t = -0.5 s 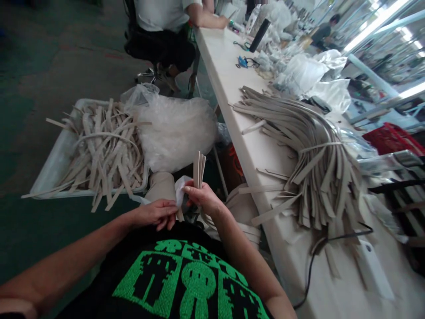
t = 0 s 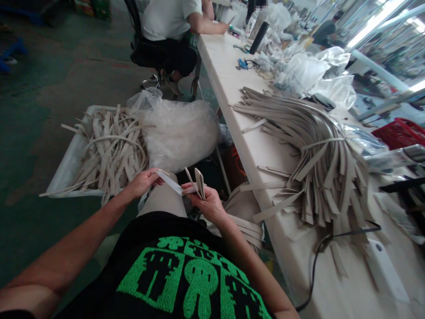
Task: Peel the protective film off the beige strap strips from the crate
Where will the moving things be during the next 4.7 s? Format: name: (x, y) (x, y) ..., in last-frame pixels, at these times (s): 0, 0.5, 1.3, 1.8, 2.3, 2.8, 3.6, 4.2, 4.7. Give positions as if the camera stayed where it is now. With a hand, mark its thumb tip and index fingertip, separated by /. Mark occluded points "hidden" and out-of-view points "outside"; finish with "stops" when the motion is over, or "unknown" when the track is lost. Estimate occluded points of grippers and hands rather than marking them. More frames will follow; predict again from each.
beige strap strip: hidden hidden hidden hidden hidden hidden (178, 189) (177, 187) (166, 177)
handful of beige straps: (200, 184) (209, 179) (211, 175) (209, 173) (192, 183) (187, 186) (189, 187) (193, 182) (186, 177)
clear plastic film sleeve: (169, 181) (168, 180) (170, 194) (181, 188) (160, 192) (128, 167) (150, 193) (148, 181) (133, 157)
left hand: (165, 176)/(163, 180) (162, 175)/(161, 168) unknown
right hand: (186, 194)/(183, 195) (207, 184)/(185, 190) (206, 186)/(193, 180) (202, 184)/(189, 180) (189, 192)/(180, 194) (178, 197)/(182, 208) (185, 193)/(193, 200) (188, 192)/(186, 183) (183, 189)/(180, 178)

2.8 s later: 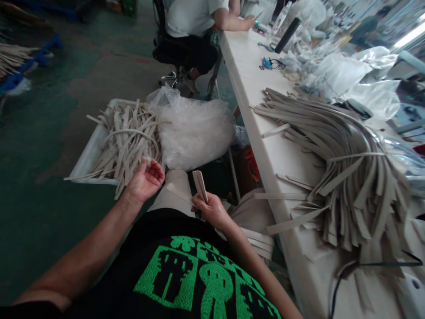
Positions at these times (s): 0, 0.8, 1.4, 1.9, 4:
beige strap strip: hidden (190, 189) (190, 186) (181, 176) (197, 196)
handful of beige straps: (201, 187) (202, 188) (206, 184) (201, 178) (207, 195)
clear plastic film sleeve: (145, 162) (163, 190) (162, 178) (152, 153) (177, 177)
left hand: (142, 157)/(148, 162) (179, 181)/(178, 182) (189, 185)/(188, 188) (184, 182)/(185, 184) (190, 184)/(184, 184)
right hand: (191, 198)/(194, 208) (198, 194)/(205, 202) (201, 193)/(199, 183) (197, 190)/(194, 178) (207, 207)/(200, 191)

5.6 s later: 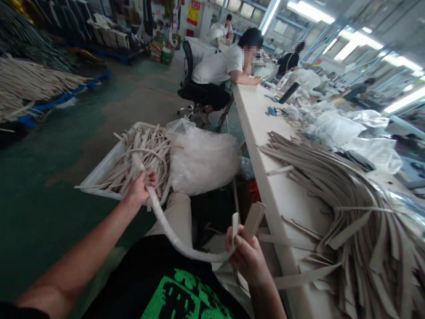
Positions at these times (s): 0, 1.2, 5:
beige strap strip: (174, 238) (198, 238) (157, 164)
handful of beige straps: (251, 224) (226, 185) (234, 207)
right hand: (235, 234)/(230, 239) (211, 193)/(215, 201) (229, 206)/(216, 210)

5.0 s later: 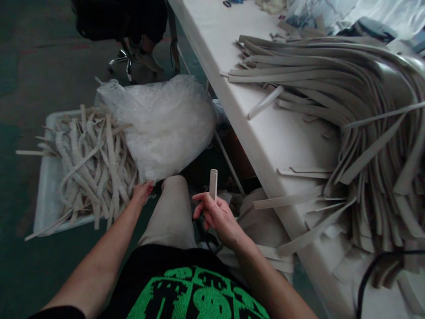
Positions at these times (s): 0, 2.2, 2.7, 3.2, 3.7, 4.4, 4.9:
handful of beige straps: (213, 187) (177, 199) (176, 203) (175, 195) (185, 213) (183, 205) (176, 210)
clear plastic film sleeve: (150, 192) (151, 221) (158, 226) (148, 218) (148, 209) (143, 224) (142, 222)
right hand: (205, 193)/(193, 200) (163, 221)/(161, 220) (159, 226)/(155, 221) (161, 212)/(163, 211) (173, 232)/(177, 231) (161, 228)/(171, 220) (166, 226)/(173, 227)

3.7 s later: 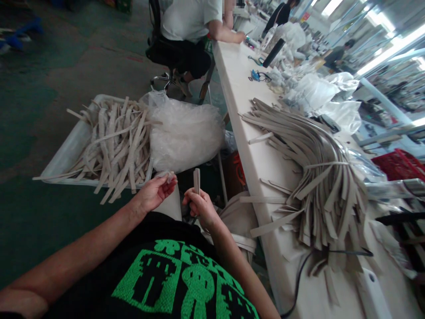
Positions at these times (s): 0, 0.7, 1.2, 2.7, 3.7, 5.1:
beige strap strip: hidden hidden hidden (178, 193) (182, 184) (172, 193)
handful of beige straps: (197, 183) (196, 179) (191, 181) (184, 185) (187, 189) (198, 189)
clear plastic film sleeve: (167, 177) (167, 181) (166, 180) (160, 177) (152, 188) (117, 174)
left hand: (167, 177)/(170, 175) (178, 183)/(180, 183) (182, 187)/(179, 189) (169, 175)/(168, 179) (178, 184)/(176, 188) (169, 192)/(170, 190)
right hand: (187, 191)/(186, 196) (180, 186)/(182, 189) (182, 187)/(183, 193) (186, 192)/(190, 204) (182, 192)/(185, 195) (187, 198)/(197, 204)

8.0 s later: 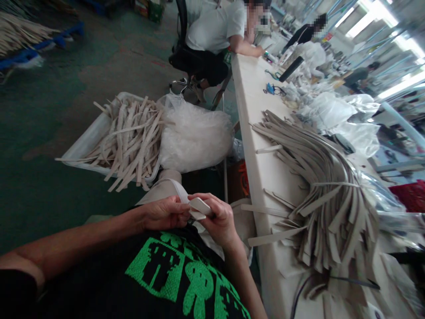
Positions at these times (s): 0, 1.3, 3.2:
beige strap strip: (195, 214) (184, 205) hidden
handful of beige straps: (201, 207) (215, 156) (208, 190)
clear plastic film sleeve: (177, 188) (176, 218) hidden
left hand: (190, 209)/(194, 206) (193, 184)/(194, 192) (205, 161)/(200, 159)
right hand: (191, 213)/(191, 213) (205, 165)/(200, 163) (204, 194)/(201, 196)

